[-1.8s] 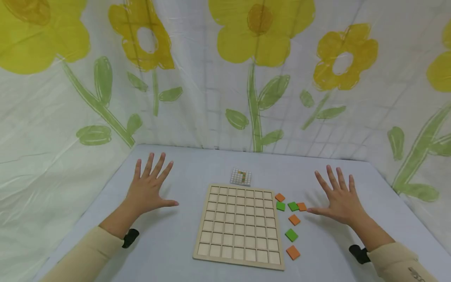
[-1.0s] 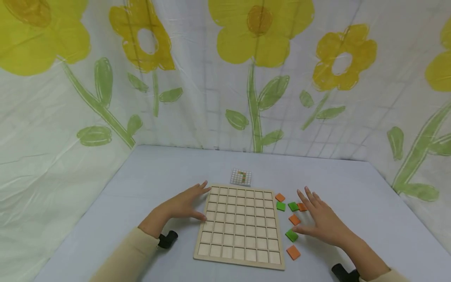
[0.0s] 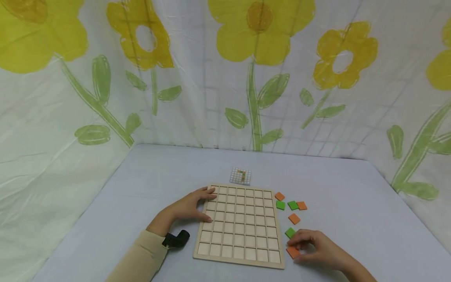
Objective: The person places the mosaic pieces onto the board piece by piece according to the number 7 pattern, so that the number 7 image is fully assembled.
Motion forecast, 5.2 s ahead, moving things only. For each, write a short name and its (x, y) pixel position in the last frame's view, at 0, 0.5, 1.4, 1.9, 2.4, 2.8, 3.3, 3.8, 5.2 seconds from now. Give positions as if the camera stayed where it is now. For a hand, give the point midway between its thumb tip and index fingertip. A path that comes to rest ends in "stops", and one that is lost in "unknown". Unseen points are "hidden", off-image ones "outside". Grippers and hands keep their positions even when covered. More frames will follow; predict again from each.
orange square tile: (293, 251) (293, 252) (287, 232) (263, 214) (242, 199) (233, 193) (231, 196) stops
right hand: (288, 252) (289, 252) (284, 234) (261, 215) (240, 201) (230, 195) (228, 197) (228, 199) (248, 200)

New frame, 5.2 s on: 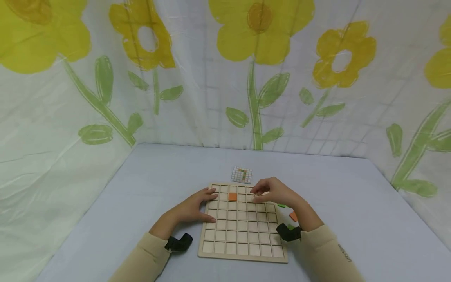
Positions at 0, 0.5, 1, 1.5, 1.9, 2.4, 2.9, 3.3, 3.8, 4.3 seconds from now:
green square tile: (292, 230) (292, 230) (292, 230) (292, 230) (292, 230) (294, 231) (290, 220) (281, 211) (263, 202) (251, 196)
right hand: (249, 198) (272, 217) (290, 227) (292, 234) (291, 233) (292, 233) (288, 221) (280, 212) (263, 203) (249, 198)

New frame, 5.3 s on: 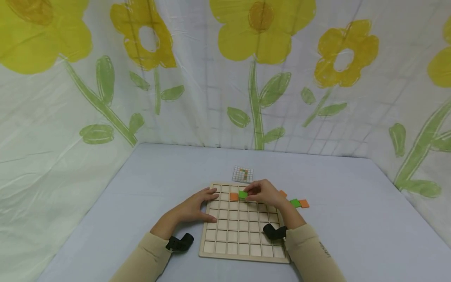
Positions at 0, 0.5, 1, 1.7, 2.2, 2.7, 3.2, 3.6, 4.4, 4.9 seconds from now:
right hand: (242, 196) (242, 198) (242, 198) (244, 195) (262, 197) (278, 208) (290, 212) (293, 216) stops

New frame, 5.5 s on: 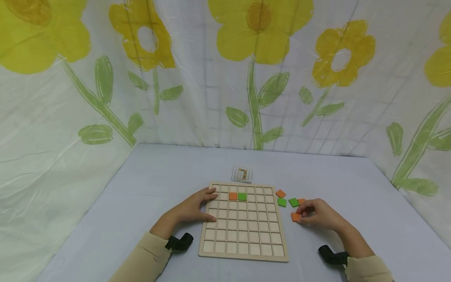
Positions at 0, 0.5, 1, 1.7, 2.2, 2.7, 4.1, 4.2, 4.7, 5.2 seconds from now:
orange square tile: (297, 217) (288, 207) (276, 198) (258, 192) (254, 192) (251, 195) stops
right hand: (294, 218) (286, 208) (274, 200) (256, 195) (251, 194) (248, 197) (250, 196) (251, 195) (264, 194) (277, 199)

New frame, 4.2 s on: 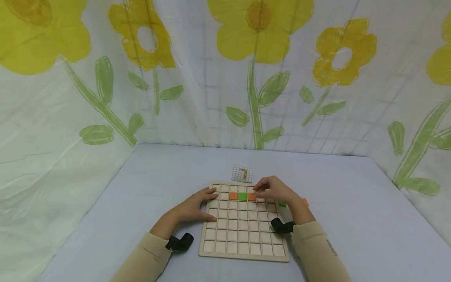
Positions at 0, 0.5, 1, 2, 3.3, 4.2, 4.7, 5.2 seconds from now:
green square tile: (283, 204) (283, 204) (283, 204) (283, 201) (267, 199) (251, 199) (251, 203) (252, 204)
right hand: (251, 194) (265, 194) (278, 199) (282, 203) (266, 199) (250, 200) (251, 204) (251, 205)

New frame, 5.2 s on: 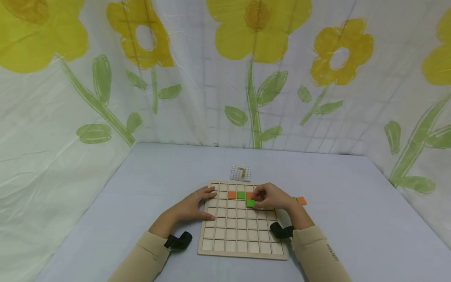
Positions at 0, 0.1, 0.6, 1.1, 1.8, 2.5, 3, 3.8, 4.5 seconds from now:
right hand: (249, 204) (250, 205) (249, 205) (249, 205) (249, 205) (262, 196) (284, 196) (298, 200) (299, 201)

